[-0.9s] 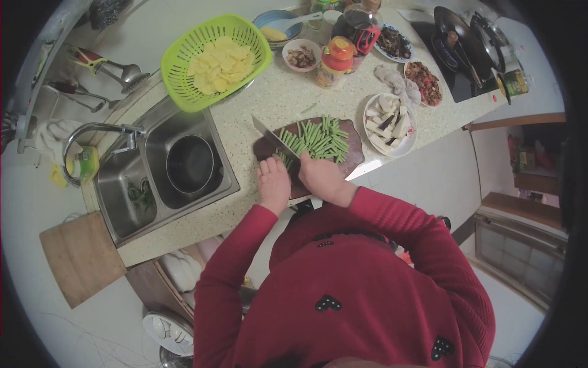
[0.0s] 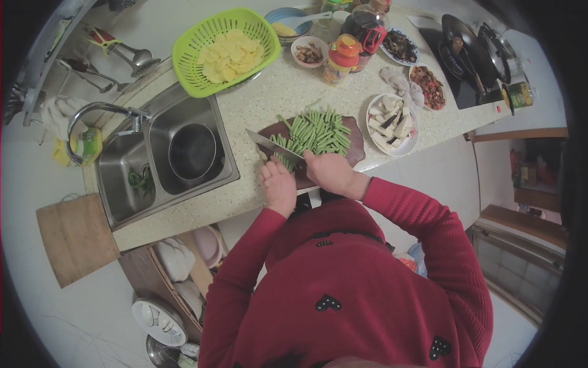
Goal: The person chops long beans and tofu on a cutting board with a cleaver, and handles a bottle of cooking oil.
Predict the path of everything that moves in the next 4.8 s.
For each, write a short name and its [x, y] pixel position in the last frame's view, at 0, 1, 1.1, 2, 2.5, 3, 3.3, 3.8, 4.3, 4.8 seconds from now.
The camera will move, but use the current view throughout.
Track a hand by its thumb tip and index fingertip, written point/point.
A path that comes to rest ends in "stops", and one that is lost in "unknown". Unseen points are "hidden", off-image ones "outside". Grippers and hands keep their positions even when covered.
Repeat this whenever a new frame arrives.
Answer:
steel cleaver with black handle: [276, 147] [274, 158] [268, 157] [356, 133] [350, 133] [415, 139] [433, 140] [427, 120] [457, 121] [447, 109]
left hand: [290, 174]/[272, 157] [285, 177]/[281, 175] [283, 176]/[281, 178] [275, 132]/[266, 120] [263, 119]/[270, 112] [263, 111]/[257, 109] [310, 97]/[305, 98] [342, 99]/[338, 103] [379, 104]/[372, 97] [417, 91]/[409, 84]
right hand: [312, 168]/[313, 163] [311, 175]/[315, 169] [307, 174]/[309, 170] [366, 163]/[364, 143] [370, 173]/[370, 154] [415, 183]/[423, 167] [434, 173]/[444, 160] [447, 150]/[447, 136] [452, 144]/[458, 131] [475, 112]/[478, 109]

